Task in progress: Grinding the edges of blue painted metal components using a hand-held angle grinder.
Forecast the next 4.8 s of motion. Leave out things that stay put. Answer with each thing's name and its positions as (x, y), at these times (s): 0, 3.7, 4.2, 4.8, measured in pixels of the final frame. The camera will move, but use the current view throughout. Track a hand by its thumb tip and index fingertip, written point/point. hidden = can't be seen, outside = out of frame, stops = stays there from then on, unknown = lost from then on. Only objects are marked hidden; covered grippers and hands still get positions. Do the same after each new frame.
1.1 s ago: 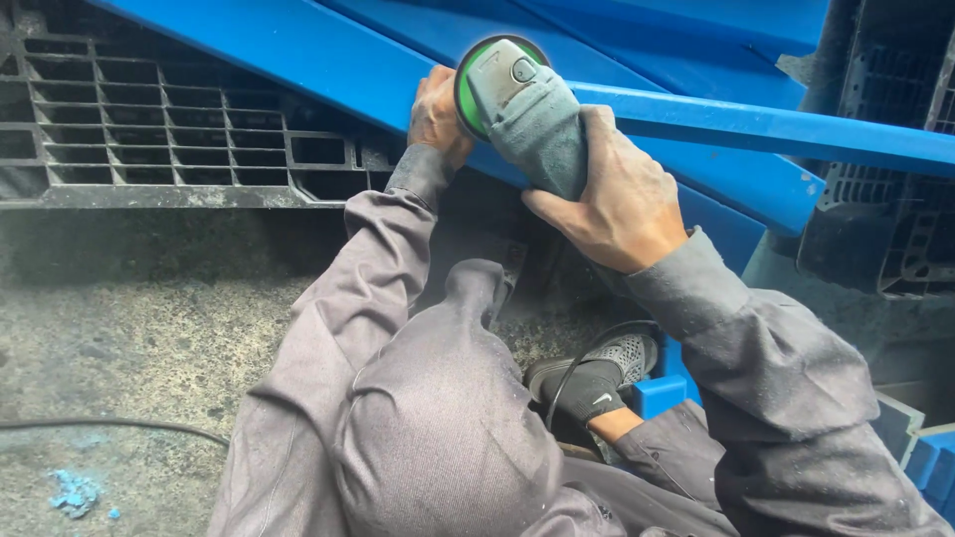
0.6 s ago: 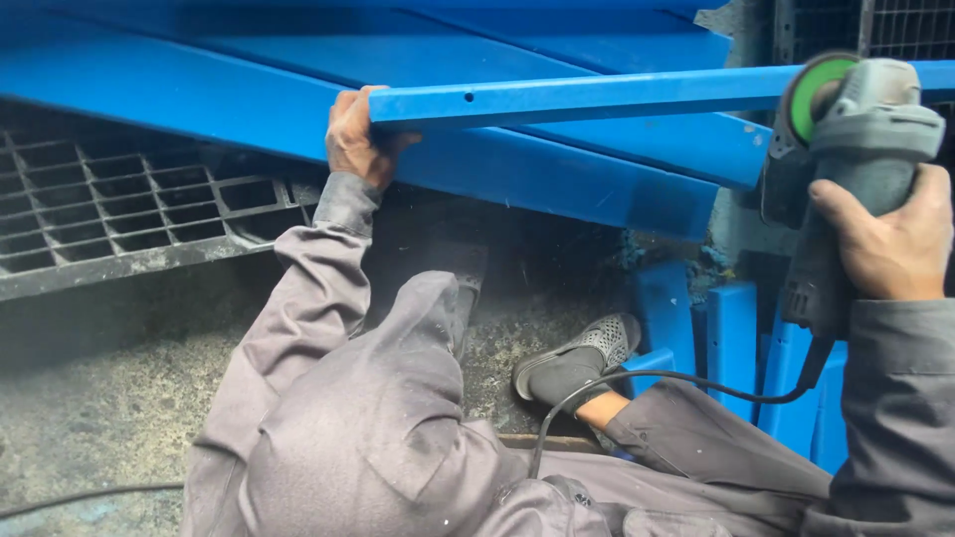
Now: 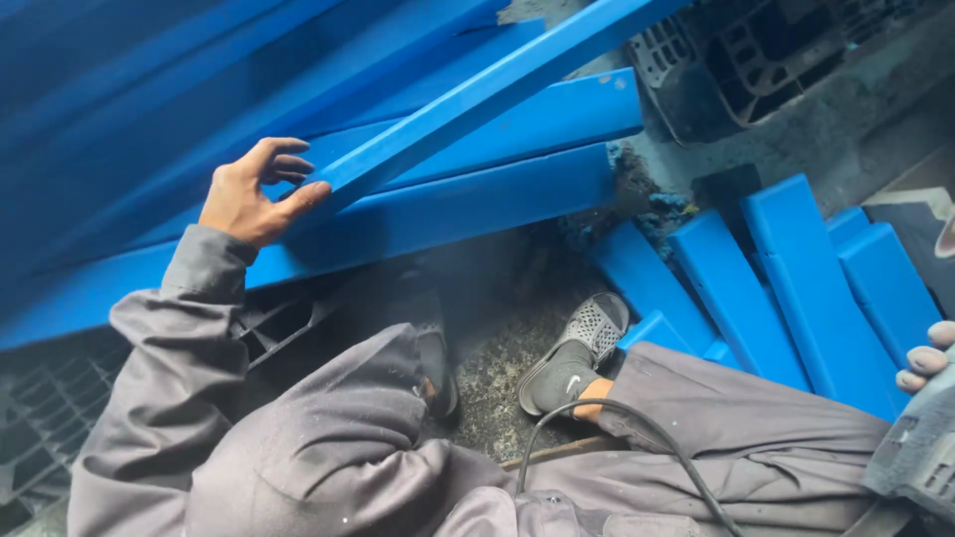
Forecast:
angle grinder with green disc: (922, 447) hidden hidden (909, 315)
long blue metal bar: hidden (392, 234) (408, 207) (475, 148)
left hand: (327, 193)/(303, 149) (408, 271)/(413, 180) (381, 250)/(408, 175) (539, 142)/(548, 90)

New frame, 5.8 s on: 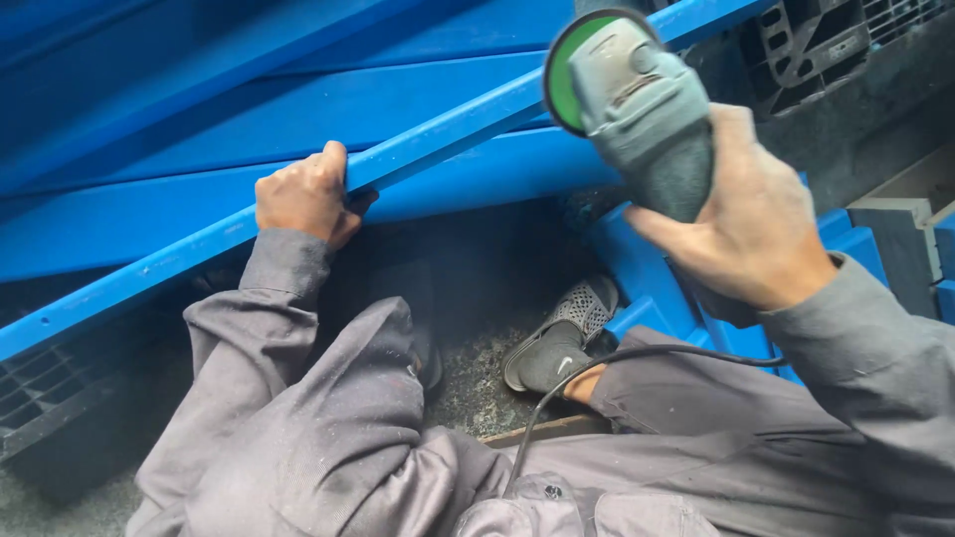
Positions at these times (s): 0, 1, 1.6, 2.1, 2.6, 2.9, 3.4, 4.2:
angle grinder with green disc: (657, 142) (941, 75) (662, 87) outside outside outside (684, 98) (712, 104)
long blue metal bar: (380, 164) (453, 132) (431, 135) (447, 134) (537, 62) (590, 34) (555, 59) (562, 60)
left hand: (375, 196)/(333, 176) (390, 191)/(351, 174) (395, 184)/(354, 169) (394, 192)/(350, 176) (447, 108)/(452, 78) (258, 189)/(209, 177) (249, 198)/(203, 184) (260, 191)/(214, 173)
right hand: (636, 214)/(696, 113) (880, 96)/outside (645, 153)/(704, 59) outside outside (931, 103)/outside (644, 129)/(715, 65) (675, 133)/(746, 67)

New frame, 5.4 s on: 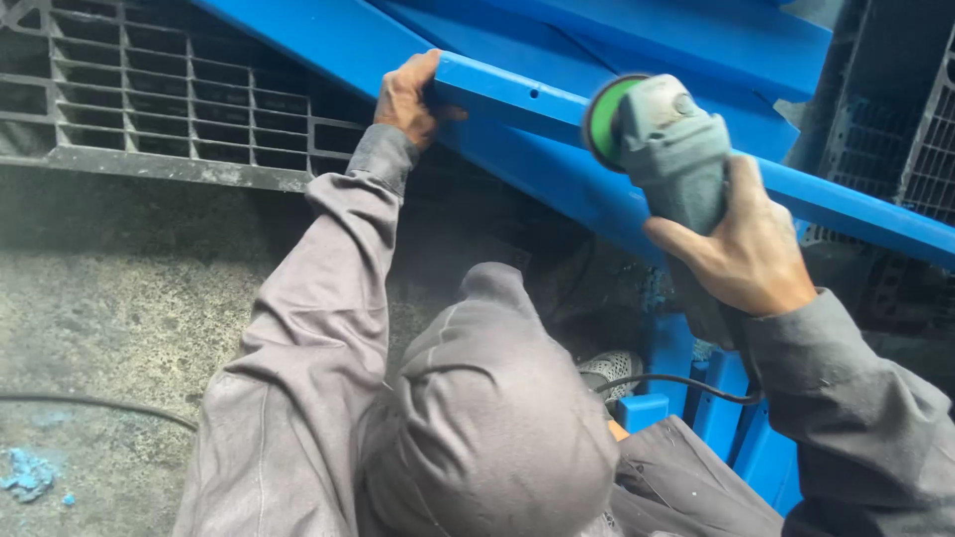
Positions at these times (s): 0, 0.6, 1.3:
angle grinder with green disc: (683, 186) (690, 208) outside
long blue metal bar: (746, 176) (746, 191) (833, 192)
left hand: (460, 112)/(457, 66) (452, 120)/(446, 69) (731, 112)/(724, 67)
right hand: (650, 226)/(715, 164) (656, 252)/(724, 188) outside

